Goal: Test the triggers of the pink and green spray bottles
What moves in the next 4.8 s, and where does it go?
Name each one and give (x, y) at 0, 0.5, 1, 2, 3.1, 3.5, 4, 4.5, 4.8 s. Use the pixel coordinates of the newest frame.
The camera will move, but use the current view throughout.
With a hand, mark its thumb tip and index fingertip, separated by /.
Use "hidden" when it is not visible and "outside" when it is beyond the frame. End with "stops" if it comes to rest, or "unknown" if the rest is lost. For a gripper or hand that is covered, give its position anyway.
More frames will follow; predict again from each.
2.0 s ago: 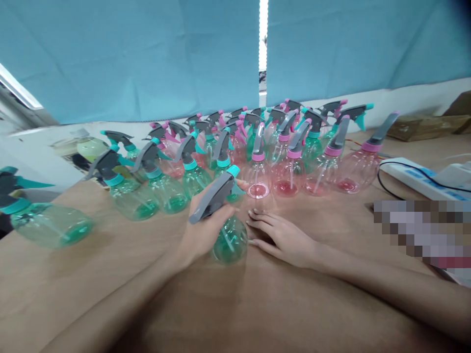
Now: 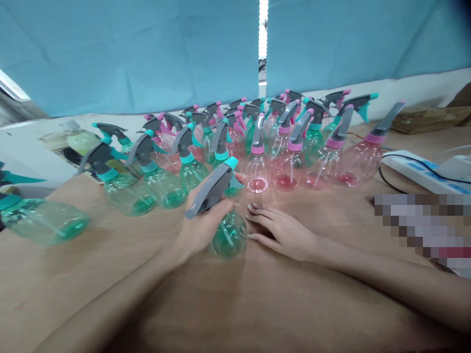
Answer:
left hand: (235, 199)/(243, 182) (235, 199)/(243, 181) (234, 200)/(244, 179) (232, 199)/(242, 179) (233, 199)/(243, 180) (234, 199)/(242, 181) (233, 200)/(243, 181) (232, 198)/(243, 185) (233, 199)/(238, 192)

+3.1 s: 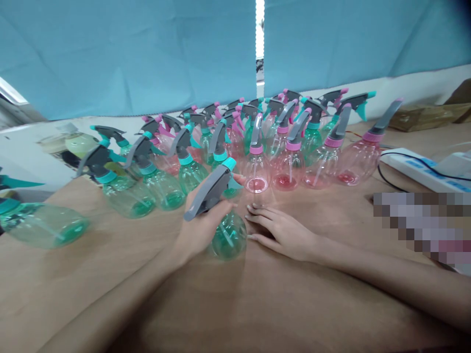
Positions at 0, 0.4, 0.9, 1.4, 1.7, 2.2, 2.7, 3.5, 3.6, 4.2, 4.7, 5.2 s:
left hand: (232, 200)/(242, 181) (233, 200)/(241, 182) (232, 201)/(242, 181) (231, 199)/(242, 185) (232, 200)/(237, 193) (233, 200)/(241, 185) (235, 199)/(243, 179) (231, 201)/(240, 191) (230, 202)/(239, 192) (234, 200)/(244, 187) (234, 200)/(244, 182) (233, 200)/(243, 186)

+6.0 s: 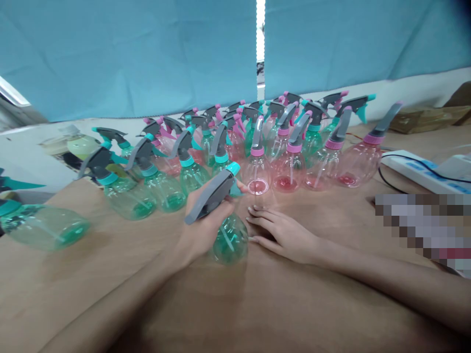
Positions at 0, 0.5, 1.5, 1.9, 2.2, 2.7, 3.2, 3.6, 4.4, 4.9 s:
green spray bottle: (226, 224) (227, 222) (226, 224) (226, 223) (226, 223) (227, 222) (226, 223) (225, 225) (146, 248) (52, 250)
left hand: (235, 202)/(242, 195) (237, 200)/(244, 186) (234, 204)/(240, 200) (237, 202)/(245, 191) (237, 202)/(246, 188) (237, 201)/(244, 189) (234, 204)/(240, 199) (234, 202)/(237, 201) (140, 254)/(138, 231) (47, 248)/(51, 235)
right hand: (252, 241)/(245, 220) (252, 241)/(246, 220) (252, 241)/(246, 220) (252, 241)/(246, 221) (252, 241)/(245, 220) (252, 241)/(245, 221) (252, 241)/(245, 221) (254, 238)/(244, 224) (145, 296)/(151, 230) (101, 230)/(116, 200)

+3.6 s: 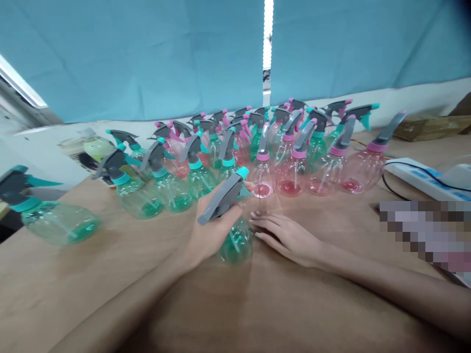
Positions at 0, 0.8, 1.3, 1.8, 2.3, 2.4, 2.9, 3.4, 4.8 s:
green spray bottle: (233, 226) (159, 245) (73, 242) (99, 217) (95, 208) stops
green spray bottle: (136, 192) (136, 192) (136, 192) (135, 202) (132, 214) (128, 228) (174, 278) (229, 238) (231, 235)
left hand: (241, 203)/(245, 203) (152, 250)/(150, 229) (64, 242)/(67, 230) (93, 213)/(82, 201) (74, 251)/(64, 232) (79, 256)/(73, 234) (178, 249)/(180, 218) (236, 210)/(246, 203) (243, 207)/(247, 203)
right hand: (259, 239)/(249, 226) (154, 292)/(160, 228) (114, 227)/(128, 198) (114, 208)/(137, 175) (110, 226)/(135, 199) (107, 243)/(130, 211) (158, 310)/(170, 264) (269, 242)/(263, 215) (271, 235)/(265, 212)

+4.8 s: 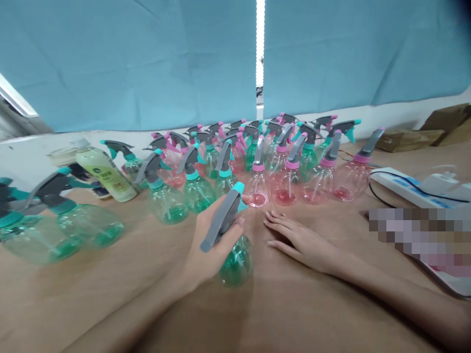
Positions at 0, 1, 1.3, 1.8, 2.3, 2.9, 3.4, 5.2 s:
left hand: (243, 217)/(246, 213) (239, 224)/(247, 218) (240, 223)/(247, 219) (244, 222)/(252, 203) (245, 220)/(253, 205) (242, 226)/(241, 229) (243, 222)/(242, 226) (238, 229)/(246, 225)

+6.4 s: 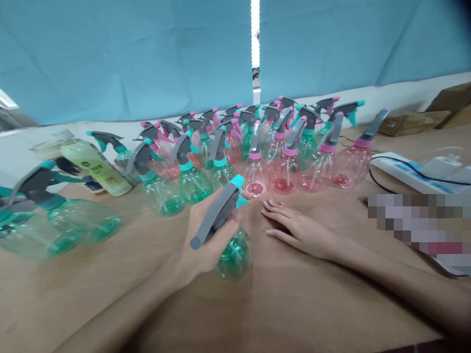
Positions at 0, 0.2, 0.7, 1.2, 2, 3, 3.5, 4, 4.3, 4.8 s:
green spray bottle: (230, 241) (229, 240) (227, 239) (224, 249) (120, 243) (119, 208) stops
green spray bottle: (160, 190) (160, 190) (160, 190) (160, 190) (160, 190) (160, 190) (158, 195) (158, 223) (172, 264) (235, 242)
left hand: (238, 216)/(237, 219) (235, 217)/(238, 218) (238, 215)/(242, 213) (244, 220)/(245, 203) (95, 314)/(104, 282) (100, 314)/(110, 282) (97, 313)/(109, 284) (124, 264)/(126, 232) (185, 243)/(180, 202) (244, 218)/(252, 191)
right hand: (268, 234)/(260, 211) (268, 234)/(259, 211) (268, 235)/(259, 213) (236, 286)/(232, 225) (109, 268)/(127, 223) (125, 229)/(128, 207) (141, 206)/(163, 176) (144, 241)/(166, 212) (157, 300)/(162, 261) (235, 272)/(233, 219)

